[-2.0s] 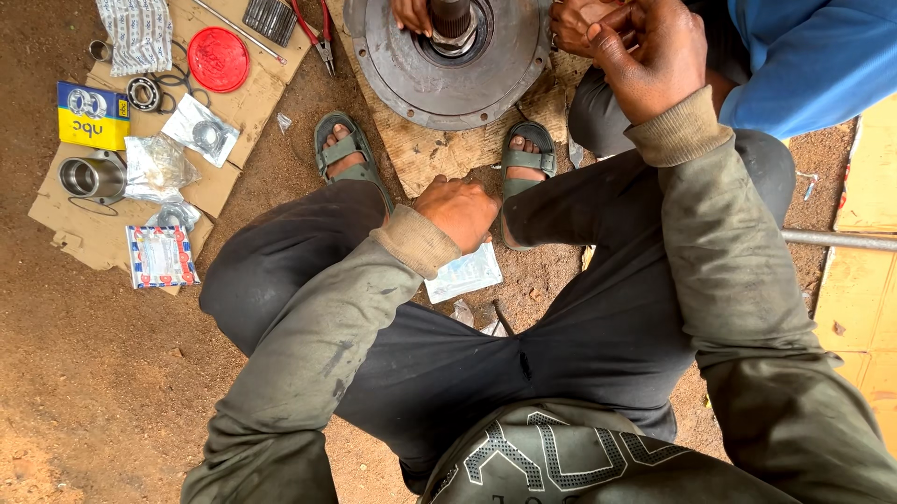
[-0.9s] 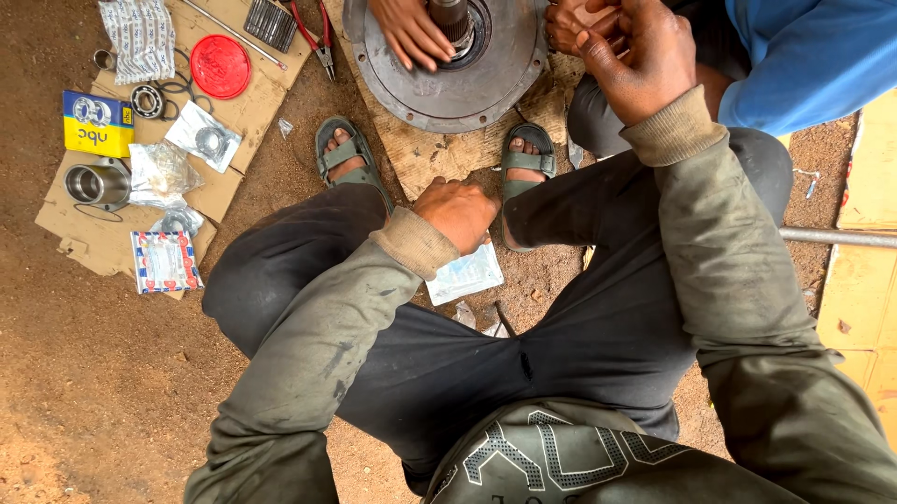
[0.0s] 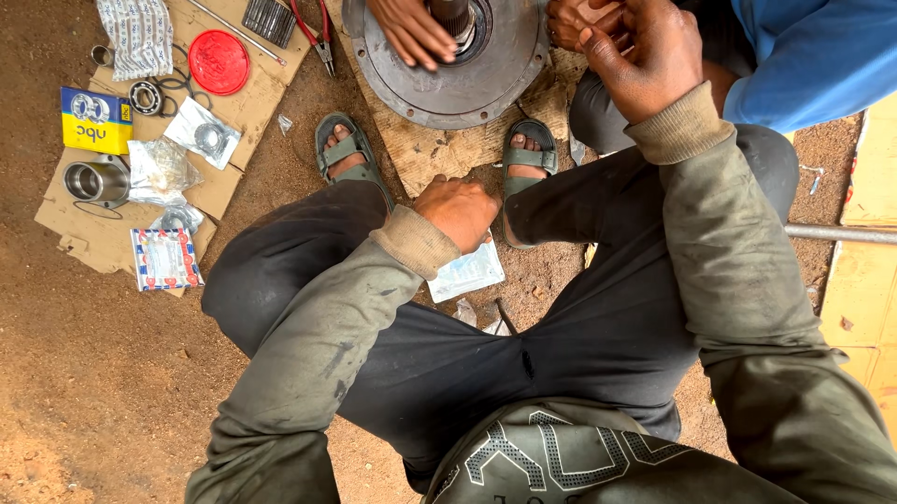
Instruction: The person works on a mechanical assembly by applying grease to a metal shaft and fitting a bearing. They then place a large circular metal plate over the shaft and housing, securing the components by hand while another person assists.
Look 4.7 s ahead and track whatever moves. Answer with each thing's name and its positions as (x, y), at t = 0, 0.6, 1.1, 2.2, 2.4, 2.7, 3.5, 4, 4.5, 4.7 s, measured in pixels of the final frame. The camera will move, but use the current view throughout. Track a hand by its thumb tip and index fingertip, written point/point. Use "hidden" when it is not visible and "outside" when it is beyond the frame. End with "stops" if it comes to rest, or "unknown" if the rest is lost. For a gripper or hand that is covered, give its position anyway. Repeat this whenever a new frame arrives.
right hand: (590, 35)/(609, 18) (594, 34)/(609, 23) (592, 36)/(608, 21) (596, 39)/(612, 27) (597, 41)/(615, 27) (598, 39)/(612, 31) (604, 44)/(612, 32) stops

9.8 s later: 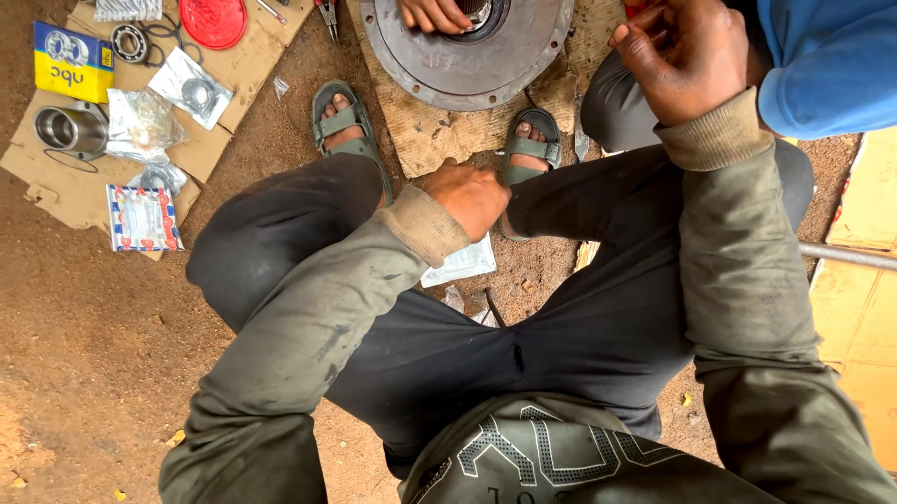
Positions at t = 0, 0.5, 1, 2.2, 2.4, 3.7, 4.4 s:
steel shaft with round metal plate and housing: (468, 17) (468, 17) (468, 17) (468, 17) (468, 17) (449, 7) (395, 8)
left hand: (477, 214)/(489, 210) (480, 209)/(492, 206) (479, 225)/(489, 206) (489, 212)/(491, 209) (488, 211)/(490, 207) (439, 136)/(431, 111) (455, 152)/(448, 130)
right hand: (623, 28)/(639, 14) (627, 24)/outside (632, 25)/outside (558, 133)/(548, 101) (554, 149)/(535, 112) (556, 164)/(541, 123) (560, 167)/(540, 115)

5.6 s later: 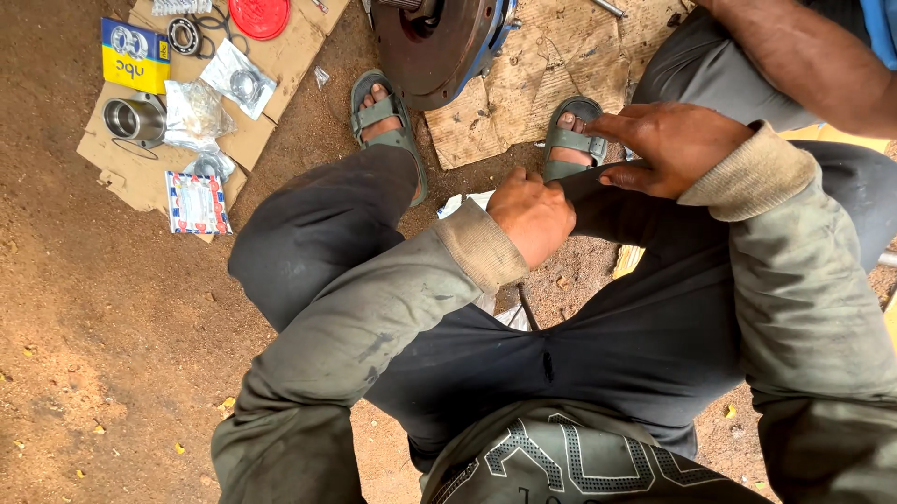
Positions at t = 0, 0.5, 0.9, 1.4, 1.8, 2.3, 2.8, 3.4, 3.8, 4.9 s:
steel shaft with round metal plate and housing: (432, 18) (432, 18) (436, 13) (436, 3) (431, 7) (433, 3) outside (439, 2) (440, 0) (443, 23)
left hand: (543, 228)/(541, 226) (539, 220)/(536, 221) (433, 56)/(417, 39) (433, 39)/(390, 10) (438, 45)/(412, 17) (438, 17)/(406, 13) (445, 20)/(413, 4) (447, 33)/(419, 16) (446, 40)/(418, 15) (376, 40)/(386, 40)
right hand: (608, 184)/(588, 127) (605, 186)/(585, 127) (609, 183)/(585, 125) (591, 205)/(565, 149) (586, 229)/(565, 177) (584, 224)/(564, 177) (585, 222)/(565, 175) (584, 218)/(566, 172) (584, 221)/(567, 172) (591, 215)/(565, 168)

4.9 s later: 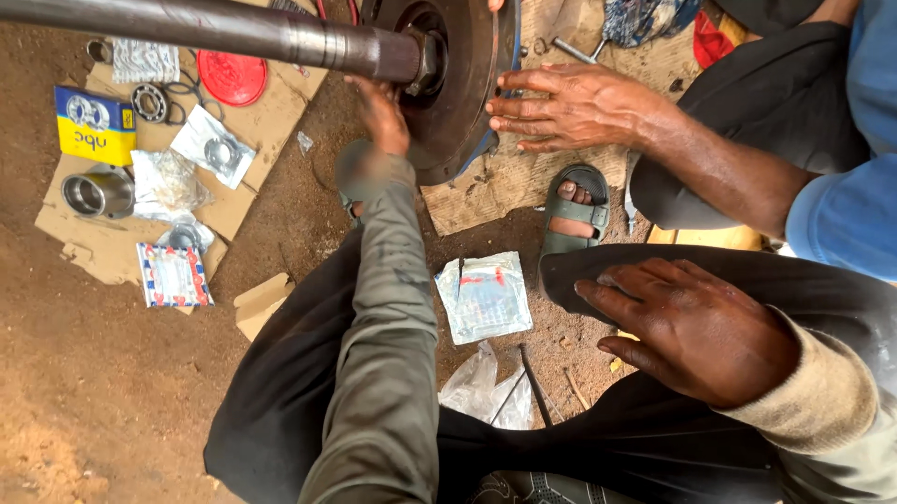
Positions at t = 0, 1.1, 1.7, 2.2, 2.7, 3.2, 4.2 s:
left hand: (350, 77)/(362, 70) (342, 68)/(355, 53) (371, 71)/(383, 65) (406, 61)/(405, 3) (422, 83)/outside (422, 85)/(405, 13) (407, 88)/(422, 8)

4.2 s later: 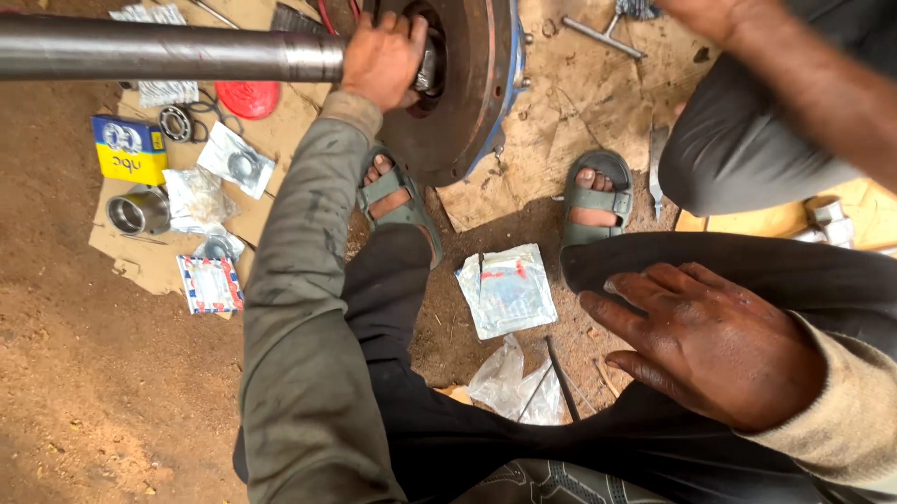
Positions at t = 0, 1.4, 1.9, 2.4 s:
steel shaft with round metal plate and housing: (428, 64) (421, 61) (452, 48) (503, 27)
left hand: (408, 95)/(415, 14) outside unknown
right hand: (617, 368)/(591, 300) (624, 343)/(591, 270) (613, 331)/(582, 267) (598, 288)/(576, 229)

